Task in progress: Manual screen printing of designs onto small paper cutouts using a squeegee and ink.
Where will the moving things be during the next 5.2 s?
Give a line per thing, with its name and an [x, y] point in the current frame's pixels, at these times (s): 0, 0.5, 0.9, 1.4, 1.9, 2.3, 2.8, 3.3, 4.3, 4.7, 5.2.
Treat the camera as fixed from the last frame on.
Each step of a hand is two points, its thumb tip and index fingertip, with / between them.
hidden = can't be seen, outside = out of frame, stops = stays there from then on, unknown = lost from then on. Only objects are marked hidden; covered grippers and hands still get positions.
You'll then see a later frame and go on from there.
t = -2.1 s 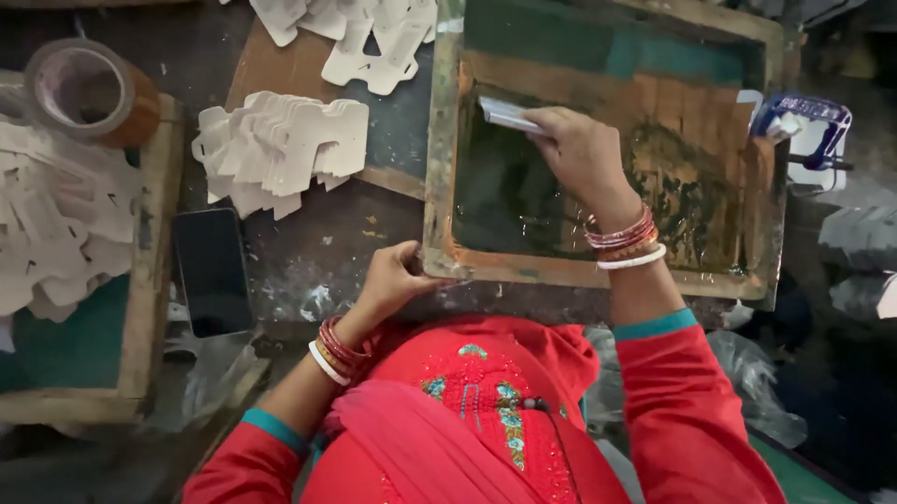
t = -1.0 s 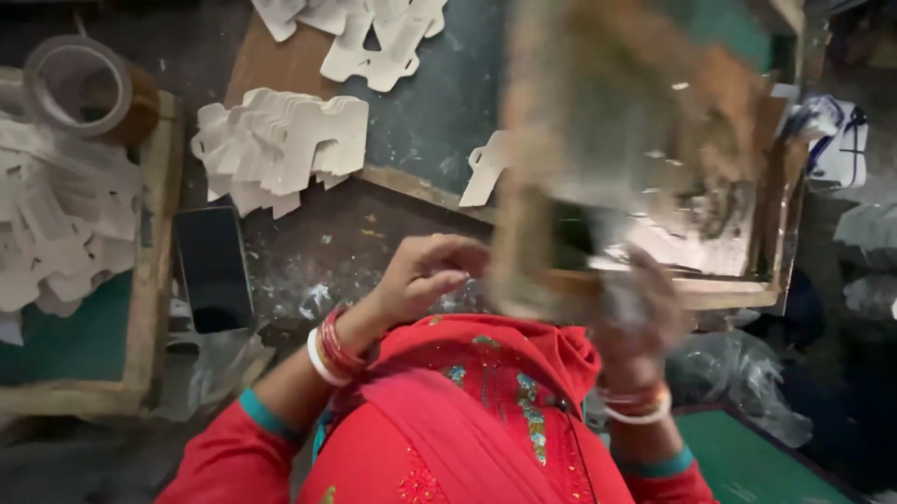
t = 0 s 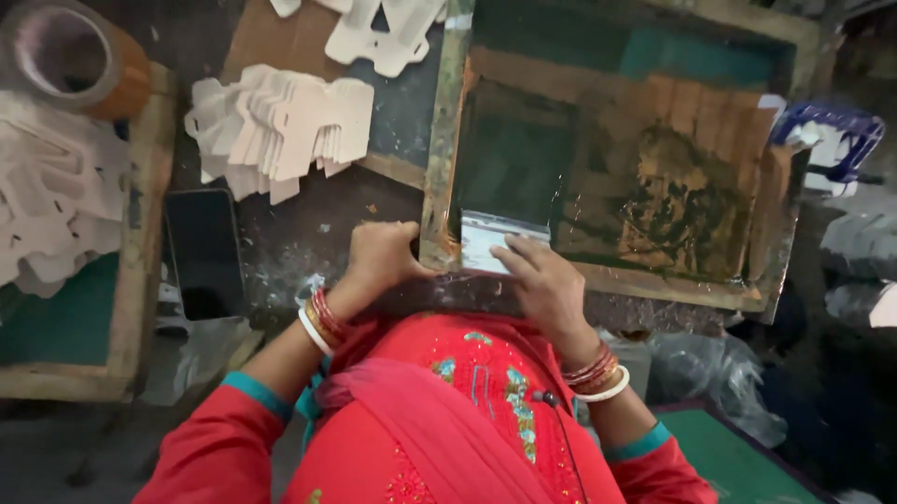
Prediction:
wooden screen printing frame: [625, 143] [721, 141] [793, 152] [790, 150] [758, 174] [768, 191] [623, 149] [596, 130] [642, 131] [710, 133] [752, 148]
small flat squeegee: [502, 244] [831, 342] hidden hidden hidden hidden [554, 220] [486, 175] [574, 248] [818, 330] hidden
white paper cutout: [495, 151] [498, 148] [396, 18] [354, 31] [354, 31] [354, 31] [354, 31] [354, 31] [354, 31] [354, 31] hidden
white paper cutout: hidden hidden hidden [334, 124] [502, 132] [503, 146] hidden hidden [475, 152] [491, 145] [367, 37]
left hand: [441, 276]/[408, 248] [470, 146]/[468, 144] [382, 37]/[376, 30] [359, 154]/[362, 156] [519, 180]/[531, 168] [516, 186]/[538, 180] [424, 224]/[455, 219] [434, 265]/[395, 237] [478, 283]/[472, 243] [482, 112]/[471, 100] [344, 162]/[339, 117]
right hand: [514, 271]/[496, 249] [705, 278]/[729, 257] [792, 337]/[854, 324] [768, 317]/[837, 342] [807, 318]/[867, 325] [802, 293]/[851, 283] [590, 251]/[587, 225] [504, 195]/[502, 177] [544, 266]/[564, 246] [745, 281]/[739, 278] [771, 300]/[770, 292]

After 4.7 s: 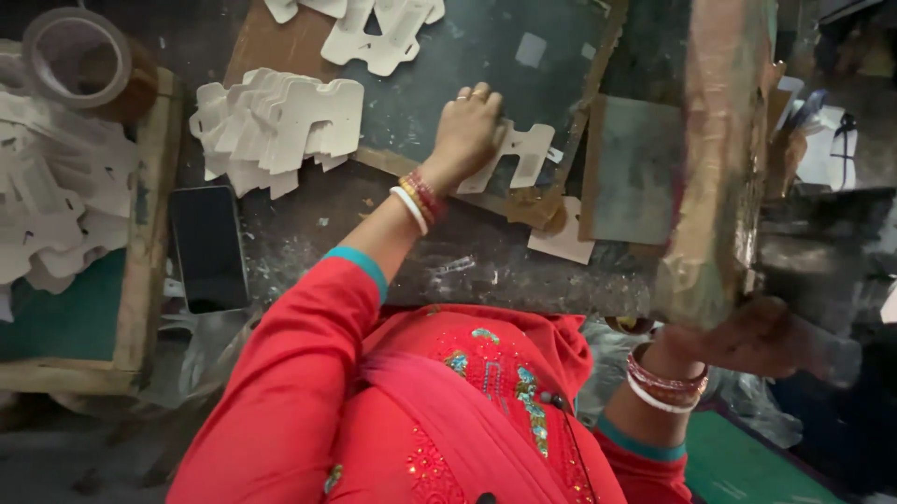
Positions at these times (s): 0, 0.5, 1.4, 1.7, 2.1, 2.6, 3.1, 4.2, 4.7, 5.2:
wooden screen printing frame: [729, 154] [768, 169] [754, 219] [737, 200] [631, 150] [629, 151] [645, 142] [792, 176] [793, 193] [778, 207]
small flat squeegee: [830, 357] hidden hidden [857, 385] [526, 218] [523, 166] [553, 249] hidden hidden hidden
white paper cutout: [512, 151] [404, 39] [404, 39] [404, 39] [404, 39] [404, 39] [404, 39] hidden hidden hidden
white paper cutout: hidden [346, 105] [528, 163] [528, 155] hidden hidden hidden [392, 27] stops
white paper cutout: hidden hidden hidden hidden hidden hidden hidden [334, 102] [348, 99] [540, 126]
left hand: [505, 119]/[496, 108] [370, 156]/[370, 114] [534, 207]/[546, 200] [536, 201]/[546, 197] [465, 250]/[454, 234] [448, 268]/[416, 238] [478, 282]/[463, 254] [352, 152]/[352, 130] [360, 124]/[355, 128] [544, 198]/[544, 176]
right hand: [757, 302]/[751, 301] [781, 321]/[782, 314] [805, 339]/[822, 334] [801, 318]/[825, 312] [558, 240]/[551, 219] [524, 199]/[513, 171] [555, 270]/[561, 252] [768, 312]/[843, 353] [771, 311]/[828, 363] [793, 328]/[860, 357]

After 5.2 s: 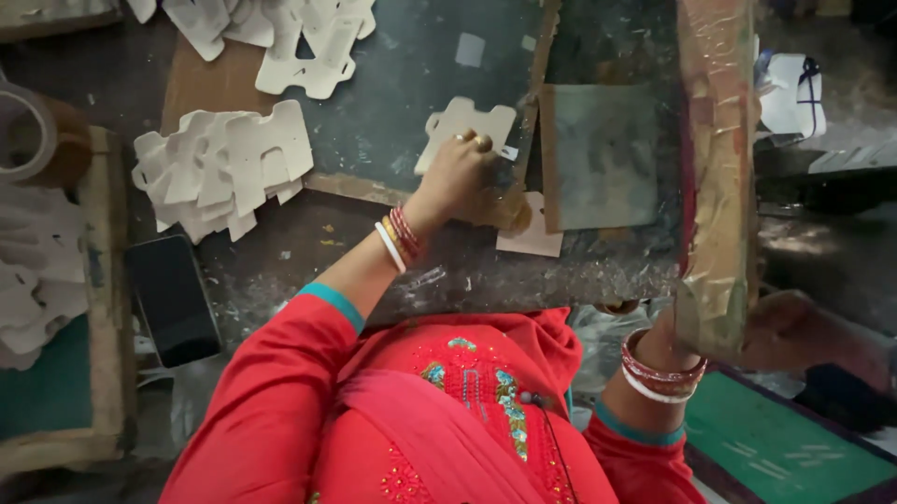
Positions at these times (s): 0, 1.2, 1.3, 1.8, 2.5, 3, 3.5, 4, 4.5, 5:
wooden screen printing frame: [718, 168] [556, 134] [553, 129] [558, 120] [600, 118] [705, 124] [720, 140] [707, 159] [694, 145] [559, 128]
small flat squeegee: hidden [479, 214] [447, 207] [450, 164] [684, 253] hidden hidden hidden [845, 310] [466, 194]
white paper cutout: [468, 130] hidden hidden hidden [449, 145] [311, 53] stops
white paper cutout: hidden hidden hidden hidden hidden hidden [376, 153] [474, 141] [471, 146] hidden
white paper cutout: hidden hidden hidden hidden hidden hidden [273, 153] [359, 129] stops
left hand: [494, 196]/[491, 174] [412, 262]/[376, 243] [412, 266]/[372, 244] [408, 266]/[373, 242] [432, 157]/[439, 146] [331, 99]/[301, 70] [394, 189]/[396, 181] [485, 187]/[499, 176] [488, 188]/[506, 176] [422, 259]/[402, 239]
right hand: [752, 284]/[818, 302] [514, 231]/[492, 207] [475, 223]/[468, 204] [464, 193]/[448, 171] [641, 242]/[662, 210] [666, 226]/[683, 198] [658, 255]/[674, 237] [765, 264]/[787, 245] [770, 258]/[795, 239] [492, 219]/[484, 196]

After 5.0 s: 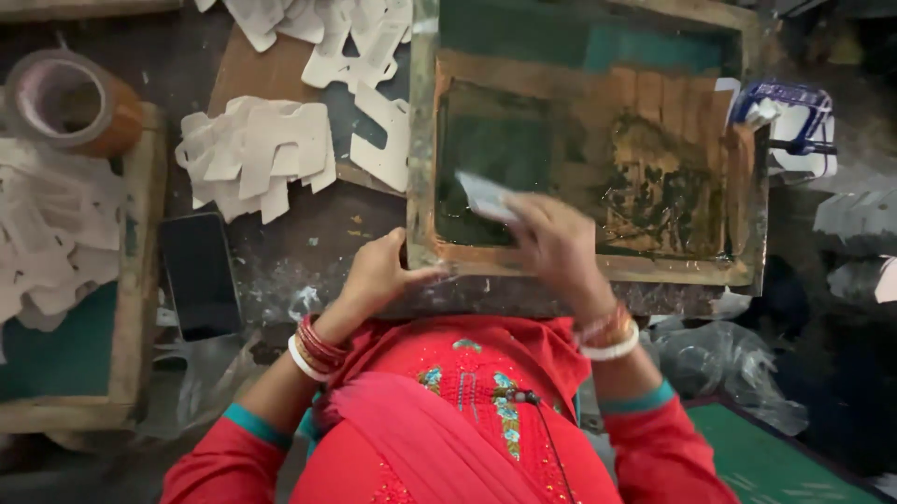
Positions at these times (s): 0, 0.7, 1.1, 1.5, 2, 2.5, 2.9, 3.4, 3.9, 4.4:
wooden screen printing frame: [586, 133] [581, 136] [644, 128] [774, 132] [772, 109] [795, 57] [800, 62] [788, 65] [771, 74] [581, 102]
small flat squeegee: [489, 197] [474, 244] [669, 276] [726, 293] [811, 317] outside outside outside [652, 244] [471, 182]
white paper cutout: hidden hidden [481, 149] [481, 142] [338, 31] stops
white paper cutout: [385, 137] [385, 137] [385, 137] [385, 137] [395, 133] [458, 143] [518, 127] [508, 148] [506, 150] hidden
left hand: [440, 260]/[420, 238] [422, 286]/[386, 256] [478, 249]/[492, 211] [469, 109]/[459, 104] [429, 172]/[425, 163] [460, 190]/[482, 172] [533, 180]/[542, 161] [510, 198]/[529, 190] [510, 199]/[530, 192] [431, 248]/[398, 220]
right hand: [514, 223]/[508, 200] [485, 270]/[467, 249] [655, 250]/[669, 244] [752, 296]/[841, 296] [809, 296]/[852, 291] [851, 304]/[854, 303] [861, 303]/[856, 303] [865, 298]/[850, 304] [837, 283]/[824, 299] [499, 198]/[489, 180]

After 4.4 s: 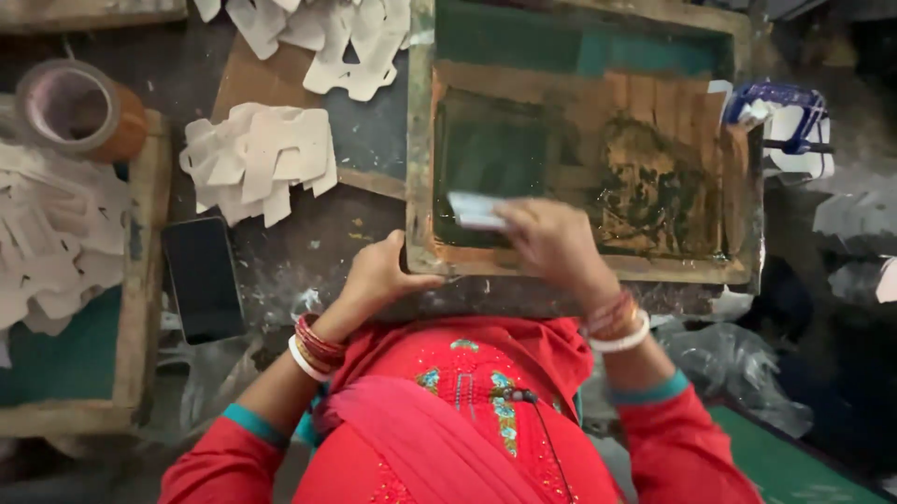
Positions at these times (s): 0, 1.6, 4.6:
wooden screen printing frame: [584, 137] [769, 120] [711, 28]
white paper cutout: hidden [483, 163] [335, 62]
left hand: [442, 273]/[410, 246] [461, 121]/[452, 110] [302, 44]/outside
right hand: [508, 227]/[498, 209] [814, 309]/[829, 301] [695, 237]/[720, 241]

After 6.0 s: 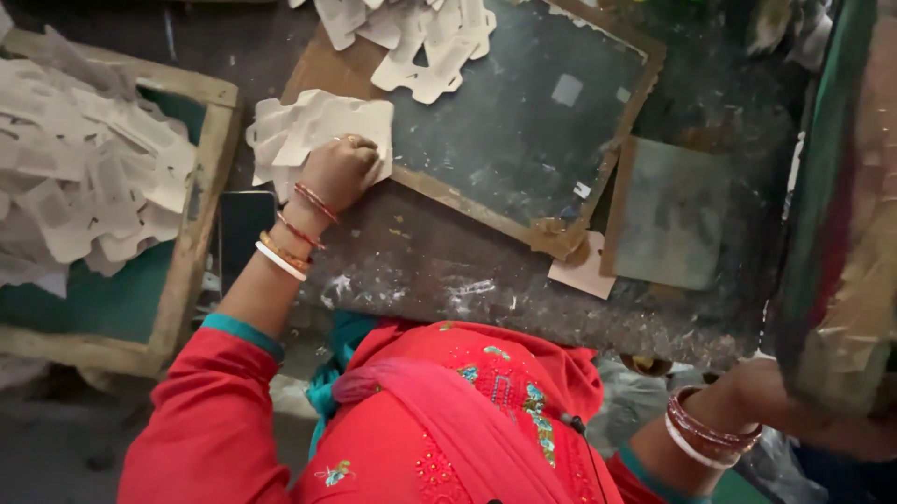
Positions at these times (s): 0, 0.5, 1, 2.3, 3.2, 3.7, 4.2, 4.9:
wooden screen printing frame: [848, 210] [834, 240] [784, 237] [789, 231] [623, 164] [635, 164] [637, 158] [701, 169]
small flat squeegee: hidden hidden hidden hidden [738, 225] [543, 190] [541, 147] hidden
white paper cutout: [350, 129] [338, 134] [493, 162] [541, 167] hidden hidden hidden [539, 157]
left hand: [381, 165]/[376, 161] [366, 170]/[364, 152] [506, 201]/[516, 189] [555, 209]/[565, 204] [472, 263]/[455, 242] [483, 262]/[463, 241] [475, 272]/[437, 245] [518, 204]/[525, 182]
right hand: [833, 386]/[895, 394] [830, 391]/[887, 413] [842, 399]/[894, 418] [851, 311]/outside [732, 238]/[747, 231] [551, 207]/[557, 201] [545, 175]/[534, 153] [660, 276]/[689, 256]

